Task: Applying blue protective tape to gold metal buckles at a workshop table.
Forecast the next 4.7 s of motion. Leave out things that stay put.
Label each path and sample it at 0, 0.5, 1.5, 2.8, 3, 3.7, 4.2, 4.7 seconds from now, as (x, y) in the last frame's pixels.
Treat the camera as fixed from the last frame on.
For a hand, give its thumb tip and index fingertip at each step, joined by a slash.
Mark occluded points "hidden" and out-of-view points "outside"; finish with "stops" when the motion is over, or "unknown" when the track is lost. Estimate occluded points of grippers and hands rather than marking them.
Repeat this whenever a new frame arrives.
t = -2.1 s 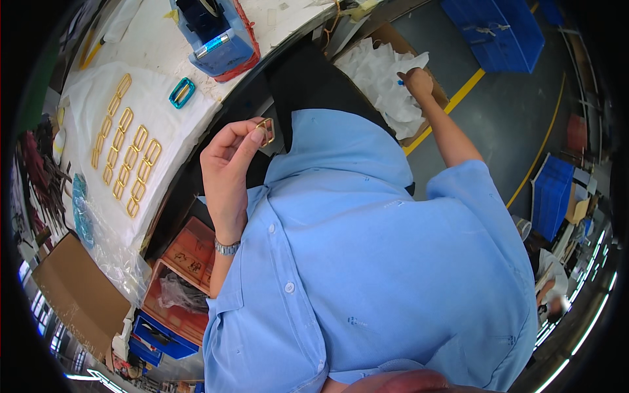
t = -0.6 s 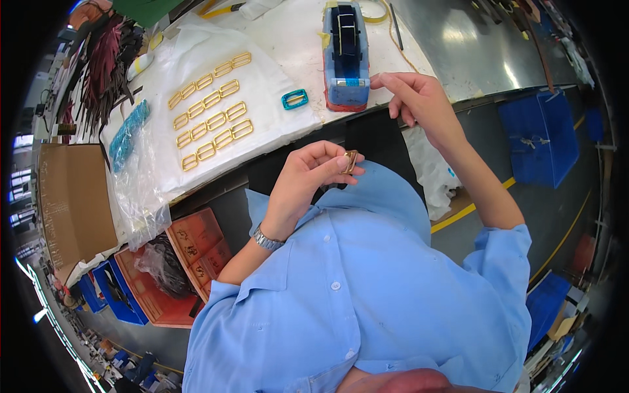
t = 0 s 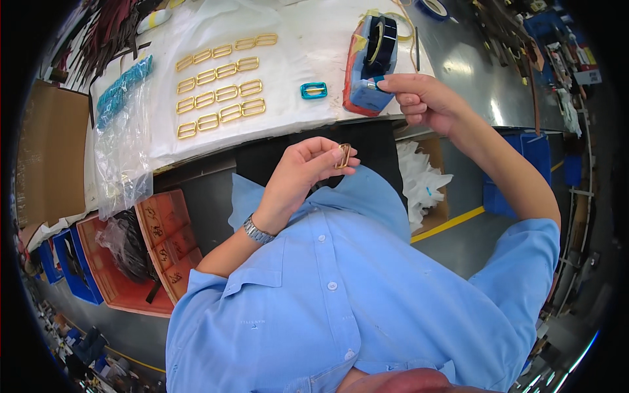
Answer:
gold metal buckle: (343, 156) (335, 156) (367, 136) (354, 127) (356, 129) (356, 127) (358, 118) (366, 112)
blue tape strip: (377, 82) (384, 90) (381, 127) (375, 112) (375, 113) (379, 105) (381, 98) (383, 98)
left hand: (339, 148)/(347, 153) (333, 154)/(335, 153) (361, 136)/(359, 130) (349, 113)/(352, 116) (352, 114)/(354, 117) (353, 110)/(354, 114) (362, 101)/(356, 110) (357, 135)/(356, 123)
right hand: (382, 82)/(397, 89) (392, 86)/(393, 97) (365, 149)/(359, 154) (356, 154)/(352, 153) (359, 153)/(352, 154) (353, 141)/(384, 106) (349, 133)/(357, 101) (364, 118)/(354, 106)

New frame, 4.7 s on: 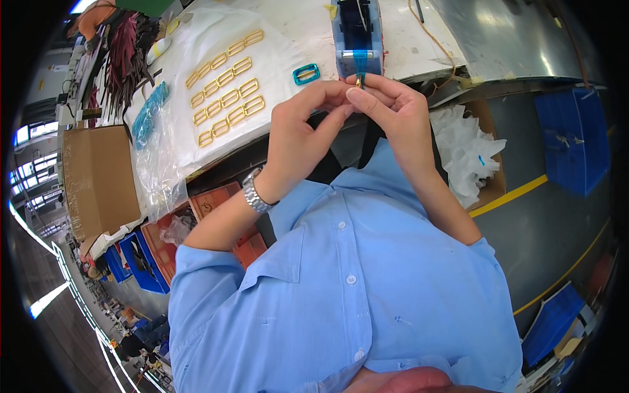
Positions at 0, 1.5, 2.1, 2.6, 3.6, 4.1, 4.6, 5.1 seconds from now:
gold metal buckle: (359, 84) (357, 86) (354, 89) (351, 81) (354, 82) (356, 85) (355, 75) (356, 111)
blue tape strip: (361, 65) (362, 63) (364, 67) (360, 58) (362, 64) (362, 64) (361, 59) (361, 52)
left hand: (355, 111)/(354, 98) (358, 76)/(358, 85) (356, 80)/(349, 97) (352, 67)/(344, 81) (353, 97)/(352, 88) (355, 95)/(356, 87) (358, 78)/(361, 84) (350, 117)/(357, 120)
right hand: (352, 92)/(346, 80) (360, 84)/(344, 89) (357, 96)/(335, 106) (347, 98)/(345, 76) (358, 82)/(350, 87) (369, 89)/(355, 89) (361, 91)/(359, 78) (354, 129)/(355, 98)

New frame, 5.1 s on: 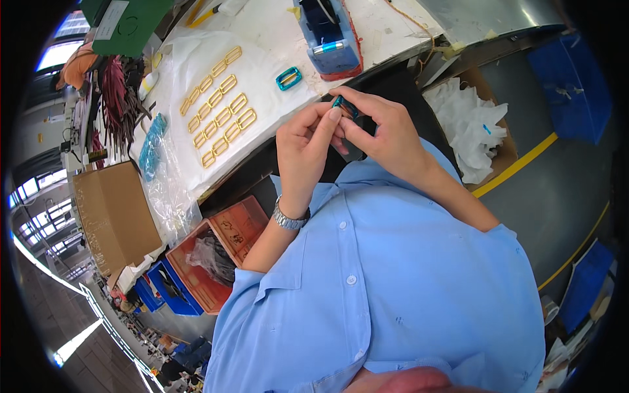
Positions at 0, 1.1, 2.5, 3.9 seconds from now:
gold metal buckle: (343, 106) (328, 121) (289, 79) (289, 79)
gold metal buckle: (228, 84) (228, 84) (232, 84) (335, 134)
blue tape strip: (329, 46) (329, 46) (333, 49) (337, 106)
left hand: (336, 113)/(345, 115) (320, 132)/(316, 118) (232, 89)/(230, 85) (335, 149)/(328, 144)
right hand: (344, 125)/(338, 94) (331, 121)/(332, 131) (350, 40)/(350, 39) (350, 146)/(338, 145)

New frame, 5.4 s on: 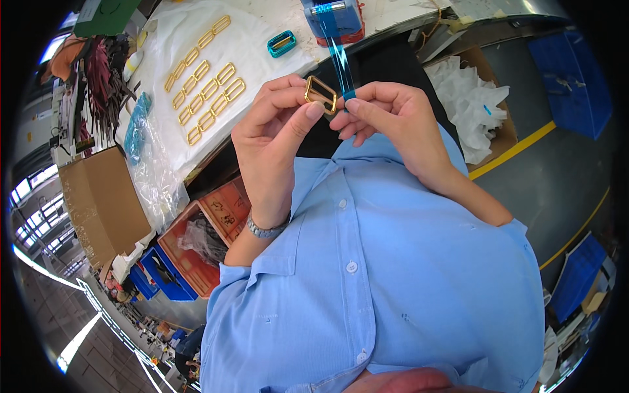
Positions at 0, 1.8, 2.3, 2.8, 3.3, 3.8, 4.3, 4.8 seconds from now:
gold metal buckle: (321, 95) (333, 94) (332, 93) (332, 83) (335, 71) (338, 62) (335, 54) (331, 46)
blue tape strip: (340, 65) (333, 51) (334, 52) (331, 40) (330, 30) (331, 29) (327, 25) (328, 22)
left hand: (319, 111)/(314, 96) (331, 108)/(331, 99) (331, 109)/(332, 98) (319, 83)/(323, 83) (324, 63)/(333, 71) (334, 93)/(329, 76) (339, 74)/(334, 66) (331, 57)/(329, 52)
right hand: (353, 100)/(341, 105) (351, 120)/(333, 80) (352, 114)/(346, 66) (333, 111)/(324, 54) (327, 89)/(324, 55) (331, 74)/(323, 63) (335, 51)/(323, 64) (347, 32)/(327, 39)

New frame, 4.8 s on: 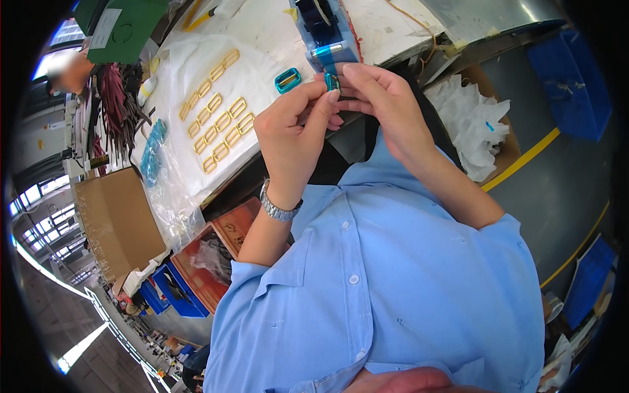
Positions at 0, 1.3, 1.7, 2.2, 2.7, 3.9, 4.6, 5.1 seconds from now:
gold metal buckle: (332, 84) (328, 76) (335, 89) (336, 123) (338, 134) (286, 78) stops
gold metal buckle: (247, 123) (247, 123) (247, 123) (247, 123) (247, 123) (247, 123) (234, 109) (316, 119)
blue tape strip: (327, 63) (325, 57) (324, 50) (324, 50) (324, 50) (328, 50) (316, 59) (333, 96)
left hand: (332, 95)/(330, 90) (318, 72)/(324, 79) (331, 82)/(334, 95) (324, 121)/(334, 129) (334, 146)/(325, 115) (238, 129)/(234, 126) (234, 113)/(233, 111) (318, 134)/(311, 123)
right hand: (345, 71)/(328, 76) (328, 90)/(325, 71) (333, 106)/(329, 93) (339, 131)/(329, 102) (341, 125)/(340, 128) (350, 44)/(350, 40) (337, 61)/(331, 64) (347, 138)/(344, 139)

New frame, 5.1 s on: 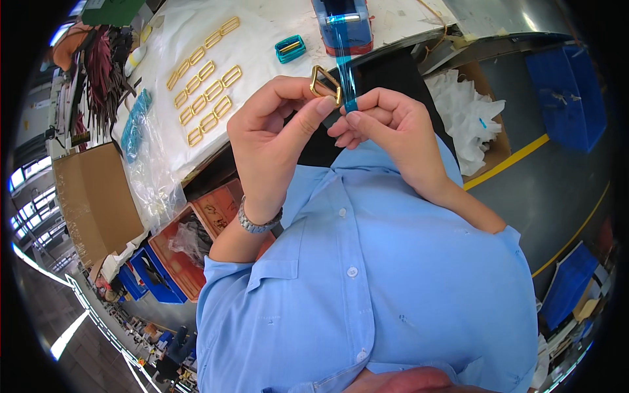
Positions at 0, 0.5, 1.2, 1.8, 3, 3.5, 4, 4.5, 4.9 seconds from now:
gold metal buckle: (326, 86) (341, 92) (333, 88) (338, 82) (340, 53) (341, 53) (342, 53) (340, 53) (343, 59)
blue tape strip: (345, 67) (344, 60) (338, 52) (338, 47) (339, 33) stops
left hand: (326, 103)/(319, 91) (338, 110)/(332, 101) (333, 102)/(332, 93) (328, 85)/(328, 84) (347, 80)/(341, 67) (345, 82)/(344, 71) (338, 59)/(338, 55) (335, 64)/(337, 60) (334, 55)/(339, 60)
right hand: (354, 112)/(349, 114) (351, 110)/(342, 114) (351, 122)/(352, 102) (334, 111)/(325, 73) (345, 60)/(332, 58) (346, 58)/(333, 63) (350, 57)/(336, 52) (349, 74)/(336, 46) (350, 73)/(341, 56)

